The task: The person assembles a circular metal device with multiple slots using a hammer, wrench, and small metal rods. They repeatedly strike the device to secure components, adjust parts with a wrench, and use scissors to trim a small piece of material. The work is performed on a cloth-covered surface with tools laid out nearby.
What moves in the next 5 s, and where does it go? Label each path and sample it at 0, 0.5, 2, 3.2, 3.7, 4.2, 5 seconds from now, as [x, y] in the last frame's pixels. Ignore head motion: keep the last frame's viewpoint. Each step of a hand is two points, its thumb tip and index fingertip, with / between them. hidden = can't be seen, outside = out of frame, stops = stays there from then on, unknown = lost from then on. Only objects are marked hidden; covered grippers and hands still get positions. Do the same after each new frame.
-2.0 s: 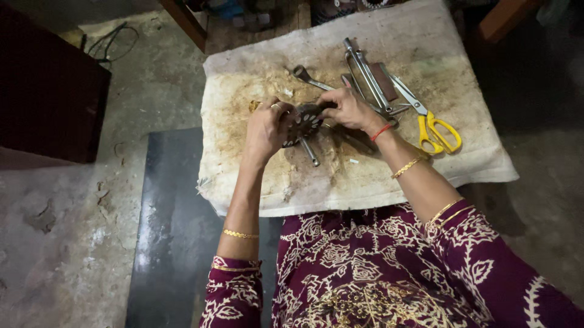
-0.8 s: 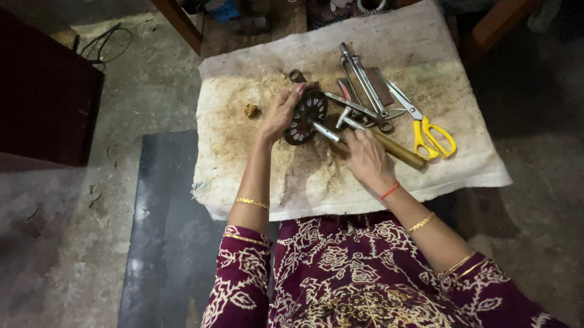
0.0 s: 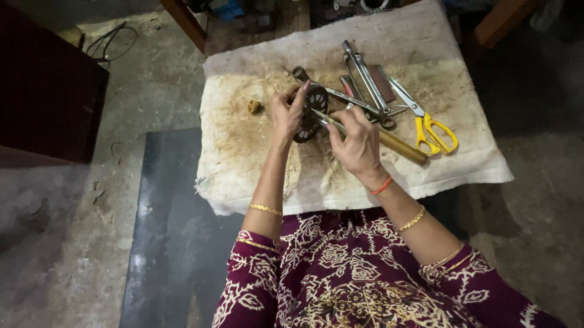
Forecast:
olive-handled screwdriver: [332, 123] [330, 120] [318, 117] hidden hidden [335, 115] [330, 118]
left hand: [307, 85]/[309, 88] [305, 87]/[302, 97] [304, 90]/[299, 100] [309, 94]/[312, 91] [306, 93]/[309, 94] [306, 93]/[315, 87] [295, 97]/[299, 96]
right hand: [329, 126]/[334, 117] [325, 121]/[328, 112] [317, 117]/[327, 122] [321, 105]/[329, 107] [321, 107]/[329, 109] [338, 115]/[346, 115] [328, 117]/[338, 117]

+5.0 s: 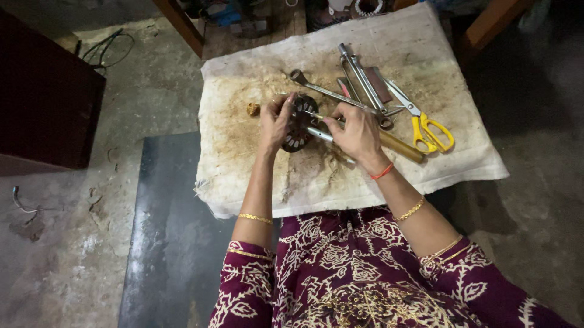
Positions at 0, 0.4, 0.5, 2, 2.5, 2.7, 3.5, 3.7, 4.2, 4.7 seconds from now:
olive-handled screwdriver: [327, 119] [320, 116] [319, 115] [338, 112] [353, 90] [332, 87] [378, 60] [391, 56] [342, 126] [334, 120]
left hand: [291, 98]/[296, 98] [295, 103]/[299, 99] [297, 102]/[300, 98] [304, 113]/[301, 95] [305, 114]/[291, 88] [306, 115]/[290, 88] [305, 115]/[298, 93] [305, 114]/[307, 101] [287, 105]/[293, 98] [291, 105]/[297, 99]
right hand: [325, 119]/[334, 118] [315, 114]/[324, 113] [313, 115]/[321, 112] [333, 114]/[340, 109] [358, 94]/[361, 85] [324, 96]/[327, 81] [369, 68]/[382, 57] [381, 72]/[390, 56] [340, 125]/[342, 120] [328, 121]/[331, 113]

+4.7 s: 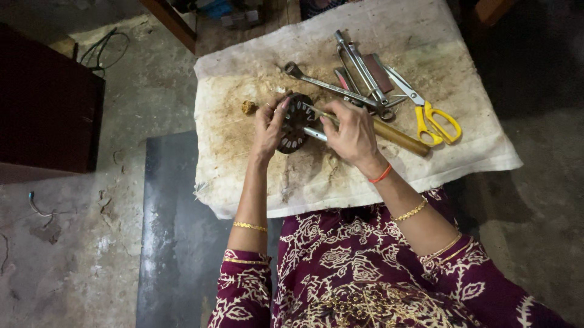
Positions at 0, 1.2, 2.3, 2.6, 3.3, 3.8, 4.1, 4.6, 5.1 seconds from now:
olive-handled screwdriver: [329, 117] [335, 114] [334, 110] [334, 111] [335, 111] [352, 113] [354, 125] [357, 142] [357, 142]
left hand: [286, 102]/[292, 96] [290, 102]/[294, 96] [289, 103]/[293, 95] [289, 102]/[293, 97] [288, 103]/[292, 95] [289, 105]/[293, 97] [292, 104]/[293, 94] [298, 104]/[299, 94] [299, 105]/[300, 95]
right hand: [323, 118]/[325, 110] [333, 106]/[330, 106] [330, 105]/[330, 105] [331, 103]/[330, 105] [330, 107]/[329, 107] [342, 113]/[343, 113] [325, 119]/[328, 114] [309, 117]/[311, 101] [309, 116]/[308, 105]

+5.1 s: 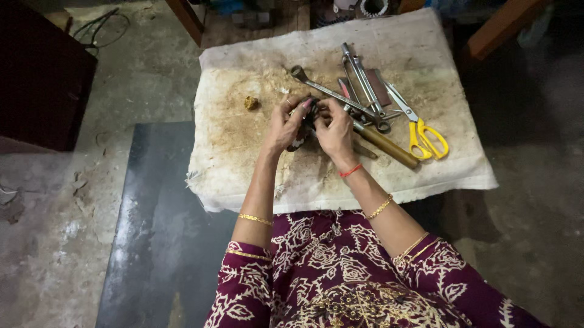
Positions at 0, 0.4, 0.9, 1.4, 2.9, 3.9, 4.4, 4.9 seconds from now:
left hand: [309, 104]/[310, 95] [305, 104]/[306, 96] [302, 102]/[305, 94] [301, 103]/[305, 95] [305, 104]/[308, 97] [290, 105]/[298, 98] [289, 106]/[298, 98] [290, 104]/[294, 94]
right hand: [317, 116]/[318, 105] [318, 111]/[319, 105] [317, 110]/[315, 103] [318, 115]/[321, 103] [319, 115]/[322, 105] [302, 131]/[321, 100] stops

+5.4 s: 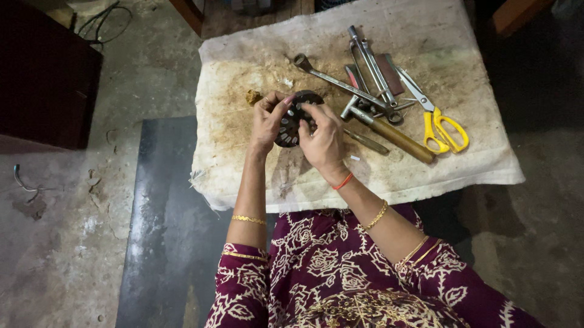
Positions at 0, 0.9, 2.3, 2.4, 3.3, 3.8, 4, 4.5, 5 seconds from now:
left hand: [290, 100]/[293, 102] [290, 103]/[299, 96] [287, 108]/[298, 96] [287, 107]/[298, 98] [286, 107]/[295, 101] [286, 107]/[296, 99] [286, 108]/[292, 98] [287, 105]/[295, 98] [294, 104]/[301, 93]
right hand: [302, 121]/[303, 105] [305, 124]/[315, 105] [301, 129]/[316, 106] [301, 130]/[314, 107] [301, 128]/[317, 109] [303, 128]/[319, 108] [301, 127]/[317, 107] [300, 124]/[315, 105] [302, 127]/[317, 109]

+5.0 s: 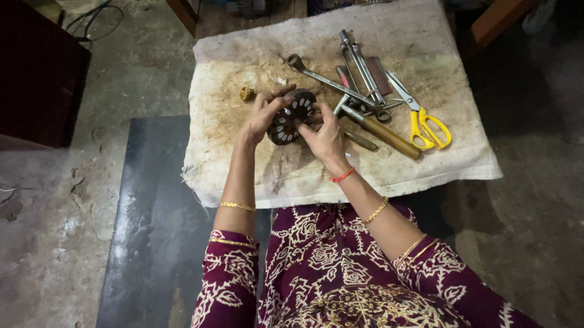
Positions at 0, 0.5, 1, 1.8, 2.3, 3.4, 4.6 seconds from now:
left hand: [289, 100]/[295, 89] [300, 95]/[304, 91] [298, 95]/[301, 89] [287, 82]/[294, 98] [281, 76]/[277, 93] [287, 77]/[279, 104] [284, 80]/[279, 106]
right hand: [296, 123]/[311, 105] [300, 126]/[312, 106] [299, 127]/[310, 107] [297, 125]/[304, 97] [296, 123]/[296, 102] [294, 112]/[301, 99] [298, 111]/[299, 101]

